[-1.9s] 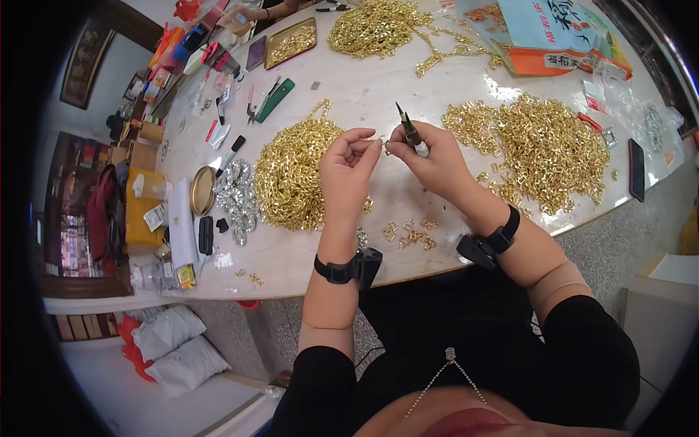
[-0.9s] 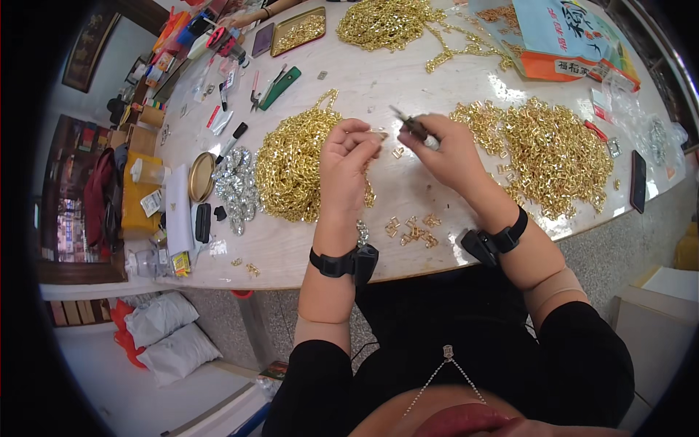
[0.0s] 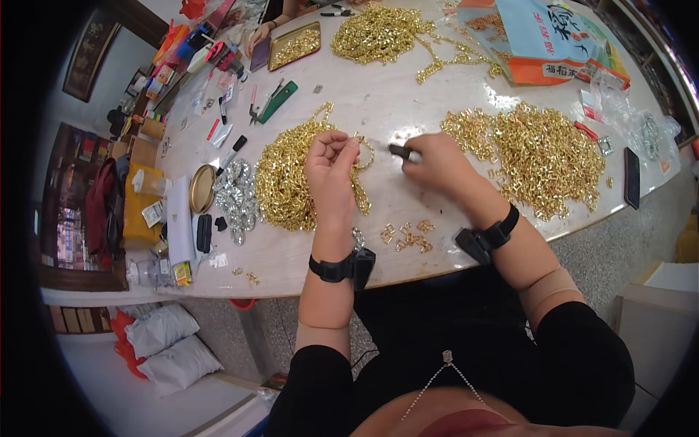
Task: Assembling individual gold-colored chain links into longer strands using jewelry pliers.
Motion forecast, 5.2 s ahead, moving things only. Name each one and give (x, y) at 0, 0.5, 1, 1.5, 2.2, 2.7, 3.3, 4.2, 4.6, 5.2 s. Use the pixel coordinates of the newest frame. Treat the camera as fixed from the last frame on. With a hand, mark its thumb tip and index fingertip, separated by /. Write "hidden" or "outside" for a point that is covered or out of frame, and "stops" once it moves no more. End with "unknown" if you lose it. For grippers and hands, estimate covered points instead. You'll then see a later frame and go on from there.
green-handled jewelry pliers: (404, 153) (415, 144) (413, 154) (408, 135) (385, 168) (396, 151) (470, 102) (489, 89) (478, 91) (418, 124)
long gold chain strand: (367, 158) (376, 152) (369, 162) (366, 162) (370, 194) (373, 190) (404, 131) (199, 3) (239, 55) (384, 164)
left hand: (354, 142)/(346, 135) (377, 150)/(369, 141) (370, 149)/(363, 140) (361, 145)/(354, 137) (382, 175)/(377, 152) (386, 159)/(379, 147) (376, 157)/(369, 144) unknown
right hand: (410, 164)/(411, 157) (401, 149)/(399, 141) (397, 154)/(397, 146) (393, 155)/(395, 140) (387, 192)/(375, 142) (386, 179)/(384, 144) (451, 103)/(460, 96) (469, 91)/(477, 81) (455, 92)/(462, 82) (400, 148)/(398, 131)

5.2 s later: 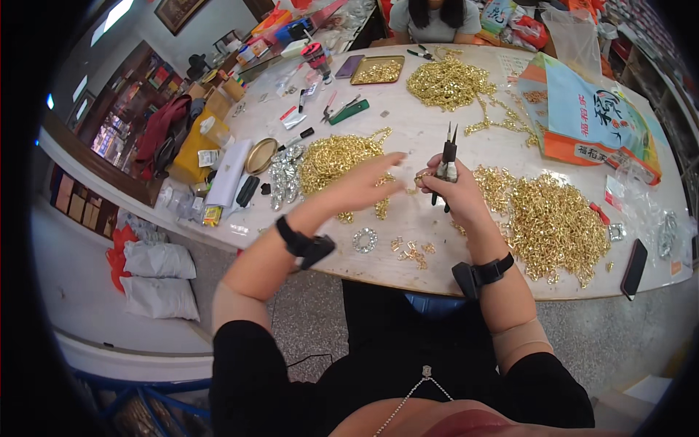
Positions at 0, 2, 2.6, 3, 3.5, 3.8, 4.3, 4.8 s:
green-handled jewelry pliers: (448, 164) (461, 166) (465, 166) (435, 179) (422, 194) (425, 190) (427, 184) (442, 175)
long gold chain strand: (413, 186) (435, 168) (434, 166) (395, 173) (400, 177) (400, 176) (397, 171) (413, 174)
left hand: (397, 178)/(402, 151) (423, 169)/(426, 170) (419, 168)/(423, 167) (401, 147)/(403, 146) (408, 155)/(409, 153) (409, 155)/(409, 153) (400, 149)/(401, 146) (410, 157)/(414, 157)
right hand: (428, 177)/(432, 164) (455, 163)/(451, 164) (455, 161)/(453, 163) (424, 182)/(418, 183) (412, 193)/(403, 204) (415, 191)/(412, 205) (418, 184)/(413, 195) (433, 178)/(425, 184)

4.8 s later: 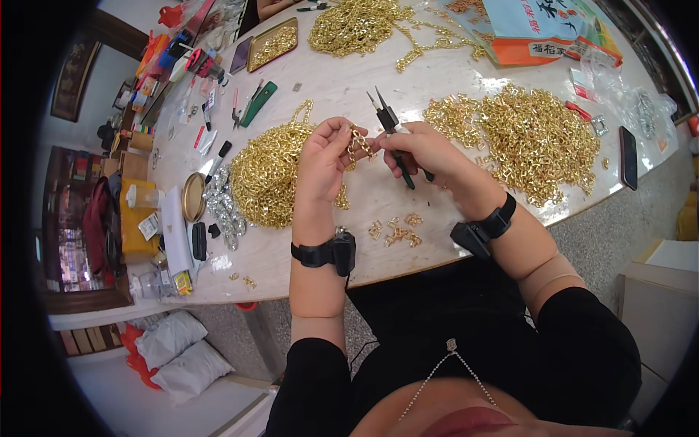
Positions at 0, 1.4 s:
green-handled jewelry pliers: (394, 131) (380, 178)
long gold chain strand: (358, 144) (333, 162)
left hand: (346, 126)/(351, 124) (337, 123)/(334, 116)
right hand: (385, 140)/(377, 150) (381, 194)/(382, 182)

